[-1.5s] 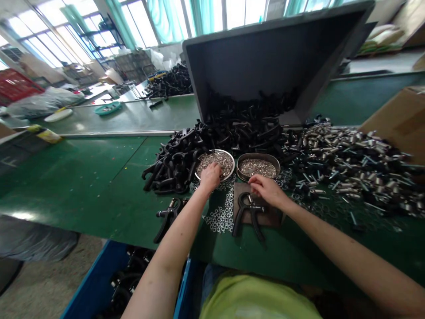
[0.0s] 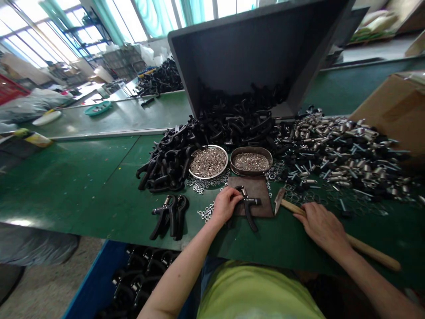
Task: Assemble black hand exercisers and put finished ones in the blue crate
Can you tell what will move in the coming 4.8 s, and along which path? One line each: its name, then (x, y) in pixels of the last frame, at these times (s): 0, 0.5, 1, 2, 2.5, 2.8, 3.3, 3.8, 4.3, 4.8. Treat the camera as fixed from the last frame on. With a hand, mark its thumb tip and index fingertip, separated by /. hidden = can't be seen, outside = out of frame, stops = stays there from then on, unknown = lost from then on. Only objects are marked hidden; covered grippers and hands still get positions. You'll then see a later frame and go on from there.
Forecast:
wooden-handled hammer: (312, 218) (278, 203) (294, 218) (319, 217) stops
left hand: (241, 196)/(241, 198) (243, 199)/(243, 202) (239, 207)/(236, 199) (256, 211)/(253, 203) (242, 181)/(242, 178) (251, 166)/(250, 166) (248, 162)/(249, 163) (241, 183)/(241, 185) (240, 186)/(241, 188) (242, 186)/(242, 189)
right hand: (296, 213)/(304, 214) (264, 192)/(258, 187) (272, 205)/(262, 195) (281, 183)/(278, 183) (254, 167)/(254, 162) (260, 165)/(257, 164) (245, 160)/(245, 157) (262, 171)/(263, 173) (251, 187)/(253, 188) (253, 175)/(252, 179)

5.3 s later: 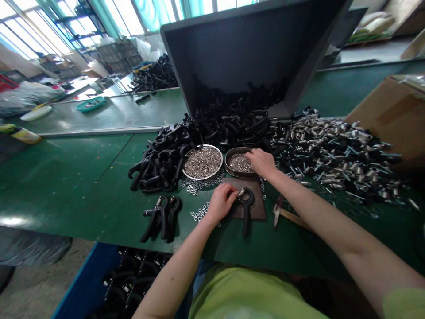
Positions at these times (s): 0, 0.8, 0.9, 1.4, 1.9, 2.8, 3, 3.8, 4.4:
wooden-handled hammer: (303, 223) (303, 223) (303, 223) (303, 223) (303, 223) (303, 223) (313, 235) (286, 217) (282, 227)
left hand: (237, 192)/(237, 194) (242, 202)/(242, 201) (242, 202)/(242, 201) (241, 201)/(240, 198) (242, 201)/(241, 197) (238, 207)/(244, 199) (234, 213)/(243, 199) (233, 213)/(243, 199) (233, 213)/(234, 208)
right hand: (248, 159)/(245, 158) (250, 164)/(246, 164) (250, 168)/(246, 167) (247, 188)/(246, 188) (246, 187)/(244, 188) (276, 206)/(274, 200) (304, 227)/(310, 225) (273, 200)/(267, 194) (270, 215)/(261, 210)

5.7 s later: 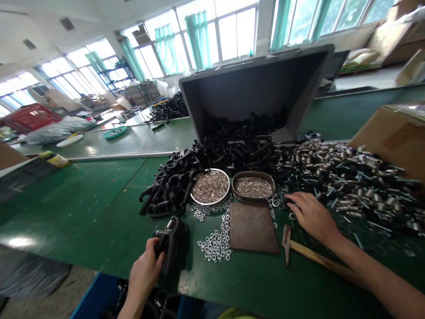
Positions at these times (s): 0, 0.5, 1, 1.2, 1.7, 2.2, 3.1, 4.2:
black hand exerciser: (169, 241) (166, 242) (158, 243) (155, 245) stops
black plastic handle: hidden (271, 162) (292, 164) (253, 220) (196, 245) (197, 250) (219, 267) (223, 266)
metal coil spring: hidden hidden hidden hidden (316, 209) (300, 215) (247, 259) (250, 255)
left hand: (160, 250)/(159, 243) (156, 248)/(158, 246) (156, 241)/(151, 234) (228, 245)/(231, 236) (205, 243)/(204, 236) (192, 250)/(200, 244) (239, 261)/(235, 253) (238, 255)/(232, 250)
right hand: (289, 203)/(285, 197) (268, 164)/(271, 162) (292, 162)/(290, 159) (266, 239)/(256, 233) (319, 213)/(316, 214) (296, 217)/(299, 212) (241, 262)/(244, 256) (244, 258)/(246, 253)

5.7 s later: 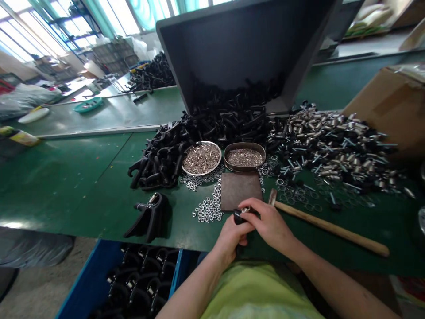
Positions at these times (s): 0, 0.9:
left hand: (258, 225)/(250, 223) (243, 203)/(253, 217)
right hand: (243, 212)/(238, 210) (249, 207)/(250, 210)

